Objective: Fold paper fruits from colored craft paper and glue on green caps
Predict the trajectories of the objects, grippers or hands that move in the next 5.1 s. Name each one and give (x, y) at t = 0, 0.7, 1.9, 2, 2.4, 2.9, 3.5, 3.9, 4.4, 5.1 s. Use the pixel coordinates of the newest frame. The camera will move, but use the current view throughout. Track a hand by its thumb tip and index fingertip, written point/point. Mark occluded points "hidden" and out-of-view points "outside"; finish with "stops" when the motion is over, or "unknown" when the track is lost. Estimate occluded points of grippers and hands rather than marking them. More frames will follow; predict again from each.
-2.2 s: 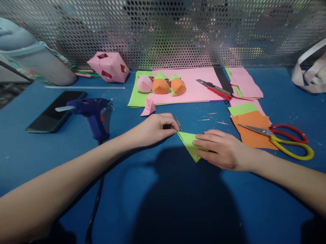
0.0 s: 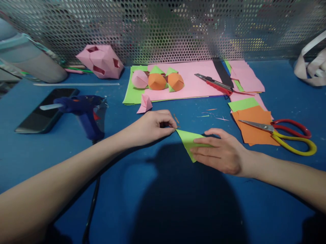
green origami paper square: (192, 143) (191, 143) (192, 141) (192, 141) (194, 140) (196, 143) (197, 143) (197, 143) (195, 143) (200, 146)
left hand: (175, 129)/(177, 132) (175, 128)/(176, 132) (184, 154)/(190, 144) (179, 147)/(184, 139) (193, 159)/(193, 159) (196, 165)/(195, 165) (198, 169)/(200, 160) (200, 172)/(199, 162) (201, 174)/(200, 159) (198, 162)/(192, 139)

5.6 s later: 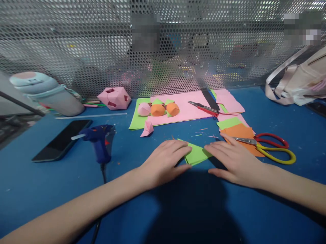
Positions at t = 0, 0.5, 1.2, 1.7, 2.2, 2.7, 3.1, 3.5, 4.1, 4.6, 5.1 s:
green origami paper square: (195, 154) (193, 147) (192, 152) (191, 159) (191, 162) (192, 159) (186, 147) (185, 146) (188, 153) (190, 157) (190, 159)
left hand: (190, 168)/(191, 152) (179, 143)/(179, 148) (178, 149)/(178, 148) (175, 151)/(182, 153) (176, 154)/(187, 153) (178, 151)/(184, 145) (180, 142)/(177, 129) (184, 147)/(185, 134) (182, 145)/(183, 137) (186, 147)/(192, 142) (187, 148)/(187, 156)
right hand: (211, 171)/(204, 150) (199, 140)/(200, 122) (203, 150)/(196, 132) (205, 154)/(191, 142) (205, 155)/(190, 150) (206, 158)/(198, 147) (194, 143)/(191, 141) (193, 141)/(187, 138) (193, 143)/(193, 146) (192, 144)/(194, 146) (190, 146)/(194, 148)

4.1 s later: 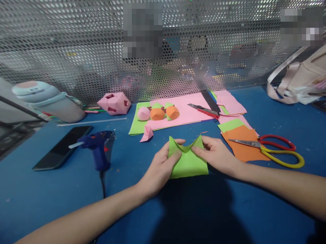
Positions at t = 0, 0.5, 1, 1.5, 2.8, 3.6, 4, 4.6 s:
green origami paper square: (188, 159) (190, 163) (191, 165) (191, 166) (188, 167) (187, 167) (185, 166) (187, 167)
left hand: (182, 150)/(183, 142) (186, 153)/(192, 147) (187, 153)/(188, 162) (189, 154)/(190, 159) (187, 154)/(187, 158) (185, 155)/(189, 153) (187, 154)/(188, 154) (183, 160)/(188, 157)
right hand: (193, 148)/(193, 151) (192, 150)/(194, 151) (190, 151)/(194, 154) (189, 150)/(192, 153) (194, 153)/(189, 155) (197, 157)/(188, 161) (195, 160)/(186, 161) (194, 154)/(189, 157)

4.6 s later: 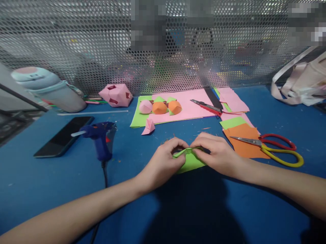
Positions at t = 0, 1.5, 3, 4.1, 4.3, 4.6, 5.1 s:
green origami paper square: (189, 161) (188, 166) (185, 155) (189, 160) (189, 161) stops
left hand: (185, 154)/(190, 151) (184, 155)/(184, 158) (184, 148)/(185, 145) (185, 154)/(180, 153) (186, 154)/(180, 153) (188, 152)/(184, 151) (188, 155)/(189, 151)
right hand: (196, 149)/(191, 151) (191, 152)/(187, 156) (194, 146)/(188, 141) (195, 148)/(196, 150) (196, 150)/(192, 154) (196, 154)/(188, 155) (192, 152)/(188, 147)

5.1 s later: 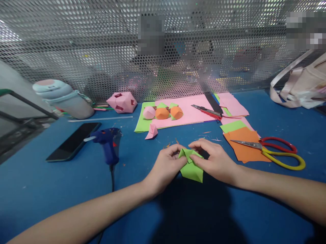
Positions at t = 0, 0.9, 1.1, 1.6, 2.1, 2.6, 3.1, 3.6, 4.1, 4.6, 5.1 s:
green origami paper square: (191, 165) (194, 168) (193, 166) (195, 174) (189, 158) (192, 159) (192, 158) (190, 157) (188, 159) (186, 159) (189, 161)
left hand: (189, 158)/(190, 154) (193, 158)/(192, 156) (193, 156)/(194, 159) (193, 159)/(190, 172) (188, 149)/(189, 152) (191, 152)/(192, 153) (187, 154)/(185, 155) (189, 156)/(184, 154) (190, 154)/(185, 155) (191, 154)/(191, 154) (192, 156)/(191, 161)
right hand: (193, 155)/(190, 151) (196, 153)/(193, 155) (196, 154)/(194, 156) (193, 156)/(191, 160) (194, 151)/(191, 147) (197, 150)/(194, 154) (196, 148)/(192, 149) (196, 150)/(194, 143) (197, 150)/(194, 151) (197, 154)/(187, 153) (197, 151)/(193, 152)

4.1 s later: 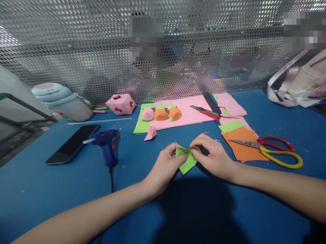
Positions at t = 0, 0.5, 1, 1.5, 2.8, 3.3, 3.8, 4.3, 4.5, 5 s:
green origami paper square: (187, 159) (185, 160) (187, 161) (186, 159) (192, 166) (188, 161) (190, 164) (185, 154) stops
left hand: (189, 154)/(184, 155) (190, 154)/(189, 154) (190, 156)/(190, 161) (186, 155)/(187, 160) (192, 156)/(192, 167) (190, 153)/(190, 162) (190, 155)/(189, 165) (183, 150)/(185, 153) (187, 151)/(189, 151) (186, 147)/(189, 148)
right hand: (195, 150)/(192, 151) (195, 154)/(185, 153) (195, 151)/(191, 152) (196, 160)/(186, 152) (190, 154)/(186, 154) (191, 153)/(188, 152) (191, 152)/(191, 156) (194, 146)/(190, 150) (194, 147)/(189, 150) (194, 147)/(193, 150)

